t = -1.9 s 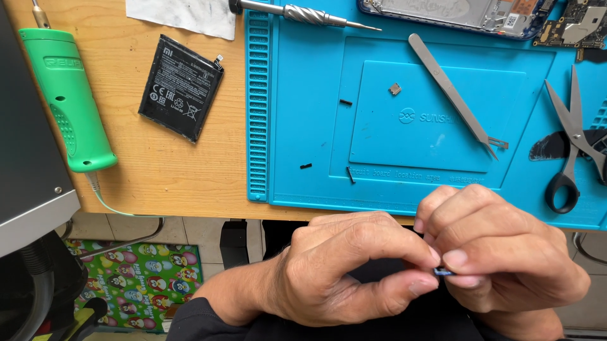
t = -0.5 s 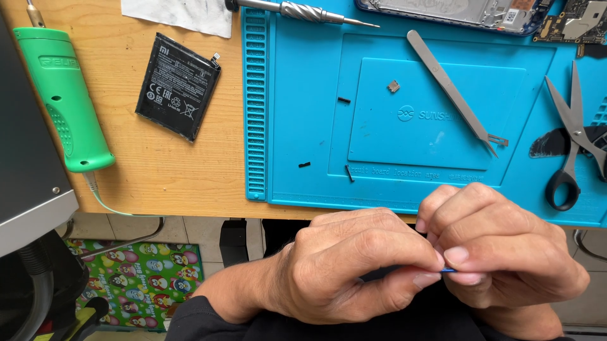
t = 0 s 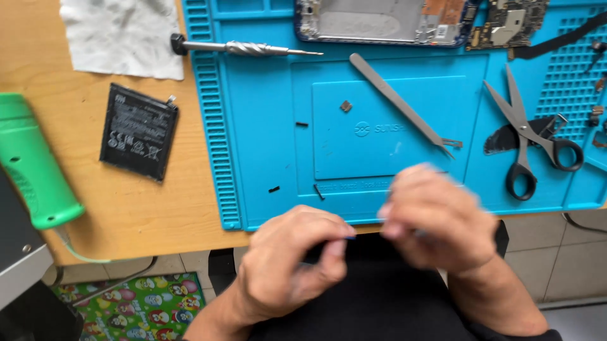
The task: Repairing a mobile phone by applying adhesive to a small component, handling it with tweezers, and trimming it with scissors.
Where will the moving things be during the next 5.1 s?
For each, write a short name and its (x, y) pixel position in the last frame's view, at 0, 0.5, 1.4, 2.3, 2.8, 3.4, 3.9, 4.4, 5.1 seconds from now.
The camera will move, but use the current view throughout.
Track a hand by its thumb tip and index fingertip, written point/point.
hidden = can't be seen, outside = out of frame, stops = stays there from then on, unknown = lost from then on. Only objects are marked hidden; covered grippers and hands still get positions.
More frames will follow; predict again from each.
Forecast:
small blue phone button: (350, 237) (331, 193) (394, 216) (394, 227) (388, 223) (385, 219) (392, 224) (380, 222) (378, 225)
scalpel blade: (451, 143) (447, 143) (414, 226) (419, 233) (415, 228) (404, 225) (413, 232) (404, 226) (397, 220)
left hand: (343, 239)/(348, 232) (327, 197)/(329, 192) (384, 218)/(384, 208) (384, 228)/(383, 226) (383, 226)/(378, 221) (378, 225)/(375, 220) (384, 232)/(384, 223) (371, 229)/(368, 229) (370, 226)/(372, 235)
right hand: (386, 230)/(387, 216) (454, 145)/(463, 138) (403, 225)/(431, 226) (411, 242)/(432, 231) (412, 218)/(423, 228) (403, 218)/(410, 220) (420, 231)/(431, 224) (407, 232)/(419, 229) (404, 240)/(413, 228)

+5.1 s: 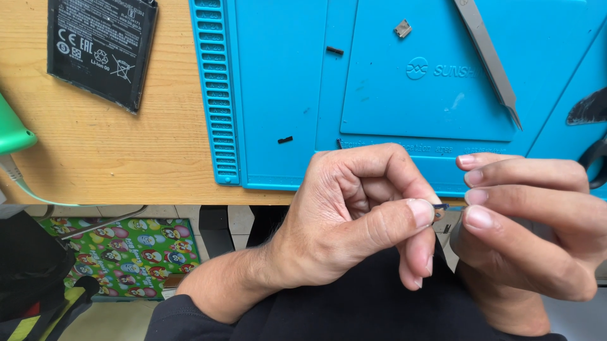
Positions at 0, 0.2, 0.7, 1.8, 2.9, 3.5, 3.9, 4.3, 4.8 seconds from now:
small blue phone button: (440, 207) (439, 204) (426, 190) hidden hidden (319, 98) (334, 111) (355, 129) (384, 154)
scalpel blade: (449, 199) (446, 197) (440, 191) (422, 129) hidden (392, 136) (393, 138) (395, 154) (398, 177)
left hand: (431, 208)/(428, 219) (431, 205)/(424, 215) (422, 193)/(415, 201) (276, 93)/(269, 112) (302, 89)/(305, 115) (298, 88)/(312, 79) (309, 86)/(316, 114) (327, 140)/(347, 132) (363, 161)/(371, 155)
right hand: (464, 229)/(479, 214) (461, 226)/(471, 213) (459, 177)/(452, 190) (446, 117)/(435, 123) (439, 119)/(427, 131) (403, 125)/(403, 124) (407, 127)/(415, 136) (427, 156)/(440, 148) (406, 178)/(407, 165)

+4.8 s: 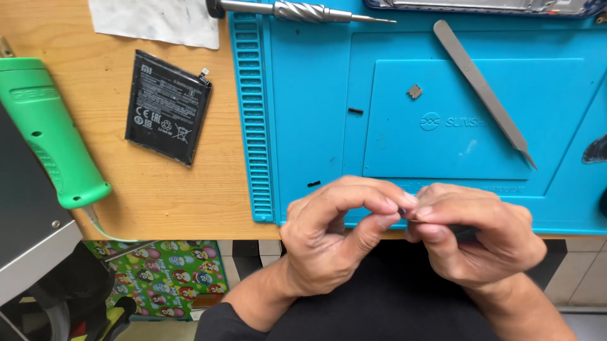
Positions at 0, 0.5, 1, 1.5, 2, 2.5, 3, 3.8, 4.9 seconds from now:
small blue phone button: (402, 211) (388, 189) (417, 227) (440, 254) hidden hidden hidden hidden (444, 233)
scalpel blade: (417, 222) (434, 212) (450, 203) (448, 217) (465, 203) (470, 157) (460, 173) (444, 198) (500, 231)
left hand: (384, 217)/(391, 209) (382, 188)/(380, 161) (407, 225)/(409, 197) (426, 265)/(433, 245) (405, 237)/(407, 235) (365, 186)/(358, 192) (388, 215)/(387, 211) (418, 224)/(418, 219) (425, 231)/(425, 231)
right hand: (425, 224)/(425, 211) (450, 205)/(450, 194) (423, 226)/(433, 211) (447, 252)/(440, 236) (443, 215)/(448, 217) (438, 165)/(445, 170) (491, 181)/(493, 179) (433, 223)/(439, 210) (482, 246)/(488, 237)

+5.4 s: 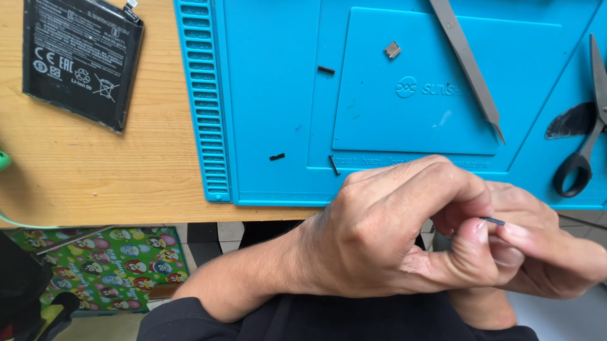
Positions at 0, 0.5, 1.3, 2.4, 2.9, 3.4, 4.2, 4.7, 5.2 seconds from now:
small blue phone button: (493, 221) (509, 227) (524, 232) (314, 133) stops
scalpel blade: (500, 219) (511, 233) hidden hidden (531, 191) hidden hidden (425, 262) hidden
left hand: (486, 215)/(467, 219) (492, 216)/(480, 225) (508, 222)/(506, 222) (299, 128)/(314, 116) (270, 33)/outside (260, 44)/outside (424, 144)/(420, 145) (461, 60)/(436, 93) (269, 224)/(291, 195)
right hand: (494, 244)/(495, 260) (502, 241)/(500, 249) (492, 242)/(521, 235) (448, 186)/(452, 177) (545, 197)/(536, 190) (545, 209)/(532, 196) (517, 278)/(504, 256) (436, 264)/(434, 258) (392, 188)/(388, 187)

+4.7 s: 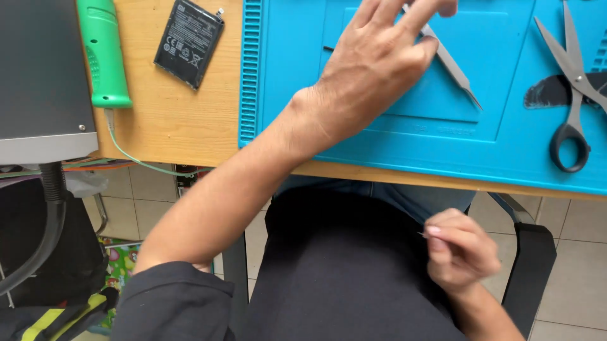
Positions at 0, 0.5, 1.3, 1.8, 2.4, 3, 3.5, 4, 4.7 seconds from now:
scalpel blade: (424, 234) hidden hidden hidden hidden hidden hidden (437, 224) hidden
left hand: (421, 29)/(406, 55) (266, 97)/(285, 91) (252, 163)/(254, 162) (210, 226)/(211, 227) (225, 195)/(229, 193) (375, 147)/(368, 43) (420, 153)/(431, 76) (292, 152)/(292, 156) (299, 92)/(289, 99)
right hand: (435, 236)/(433, 230) (410, 195)/(406, 194) (394, 212)/(394, 210) (344, 128)/(352, 135) (489, 249)/(496, 235) (480, 221)/(480, 212) (485, 196)/(482, 191) (446, 218)/(437, 218) (484, 79)/(483, 73)

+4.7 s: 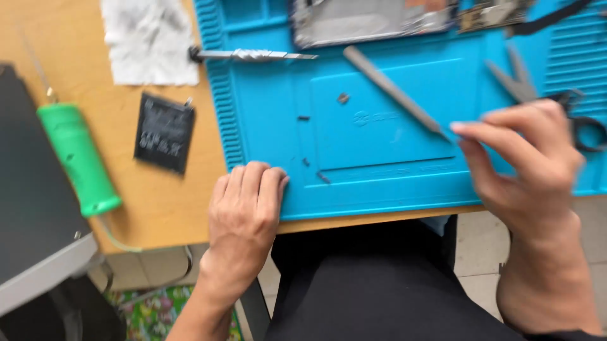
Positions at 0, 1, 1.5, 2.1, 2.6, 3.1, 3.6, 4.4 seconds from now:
black-handled scissors: (529, 99) (524, 138) (591, 203) (441, 231) (450, 235) (452, 231) (450, 225) (442, 223)
small black plastic strip: hidden (391, 180) (380, 172) (411, 183) hidden hidden hidden hidden
left hand: (288, 177)/(278, 181) (384, 174)/(382, 171) (363, 165)/(368, 174) (393, 177)/(389, 185) (404, 184)/(399, 186) (405, 184)/(398, 188) (406, 181)/(401, 187) (405, 177)/(397, 184)
right hand: (457, 131)/(455, 128) (557, 175)/(561, 133) (558, 223)/(584, 175) (422, 299)/(421, 228) (423, 293)/(425, 229) (418, 288)/(425, 231) (417, 282)/(421, 236) (410, 276)/(417, 236)

